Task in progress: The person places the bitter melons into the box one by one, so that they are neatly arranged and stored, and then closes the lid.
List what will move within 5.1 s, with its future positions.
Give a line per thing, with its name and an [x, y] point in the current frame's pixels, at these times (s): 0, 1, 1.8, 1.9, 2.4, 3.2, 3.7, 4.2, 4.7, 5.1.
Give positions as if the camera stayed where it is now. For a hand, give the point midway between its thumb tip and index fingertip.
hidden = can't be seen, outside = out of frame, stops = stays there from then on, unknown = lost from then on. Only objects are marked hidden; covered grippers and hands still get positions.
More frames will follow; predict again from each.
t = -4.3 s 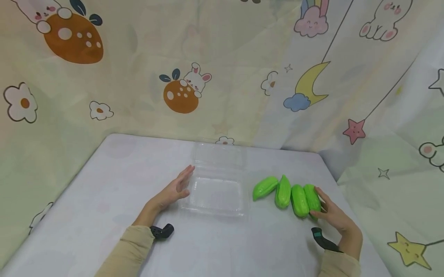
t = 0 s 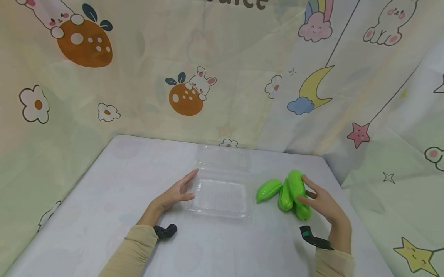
green bitter melon: [297, 187] hidden hidden [286, 186] [282, 185] [277, 183] [272, 181] [263, 181] [253, 182] [244, 184]

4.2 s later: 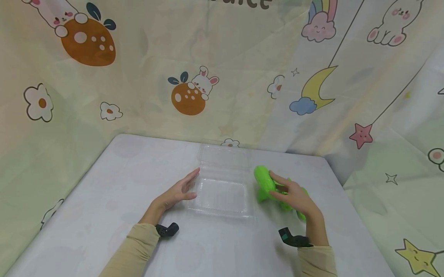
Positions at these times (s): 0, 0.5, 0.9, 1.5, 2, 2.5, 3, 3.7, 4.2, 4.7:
green bitter melon: [265, 181] [255, 182] [246, 183] [233, 186] [222, 187] [214, 187] [210, 189] [206, 190] stops
right hand: [271, 183] [261, 184] [252, 186] [238, 189] [226, 189] [217, 188] [212, 189] [209, 193] stops

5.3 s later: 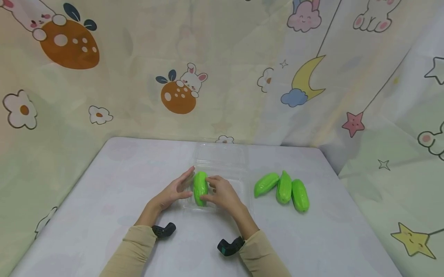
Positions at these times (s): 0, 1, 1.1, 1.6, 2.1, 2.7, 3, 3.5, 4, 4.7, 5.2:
right hand: [203, 189] [246, 167] [257, 166] [290, 171] [305, 179] [309, 188] [307, 193] [305, 196] unknown

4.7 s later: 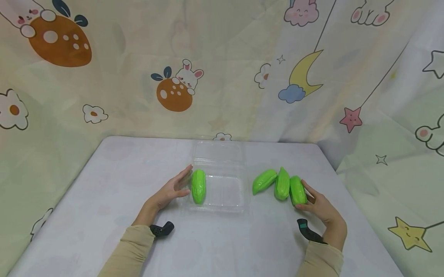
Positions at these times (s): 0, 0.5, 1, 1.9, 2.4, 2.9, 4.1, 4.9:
green bitter melon: [298, 192] [298, 192] [300, 191] [303, 183] [301, 179] [295, 175] [272, 170] [253, 170]
right hand: [301, 193] [302, 193] [304, 191] [307, 185] [304, 181] [298, 178] [275, 173] [256, 174]

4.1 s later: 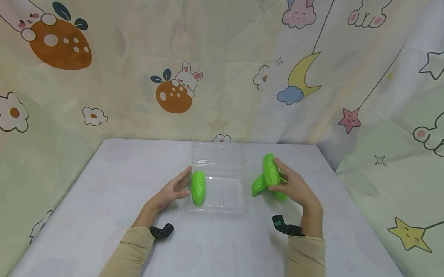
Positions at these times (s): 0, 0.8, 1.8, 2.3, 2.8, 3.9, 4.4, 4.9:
green bitter melon: [271, 171] [253, 171] [241, 174] [233, 176] [225, 181] [216, 188] stops
right hand: [274, 174] [255, 175] [243, 178] [234, 181] [226, 185] [217, 193] stops

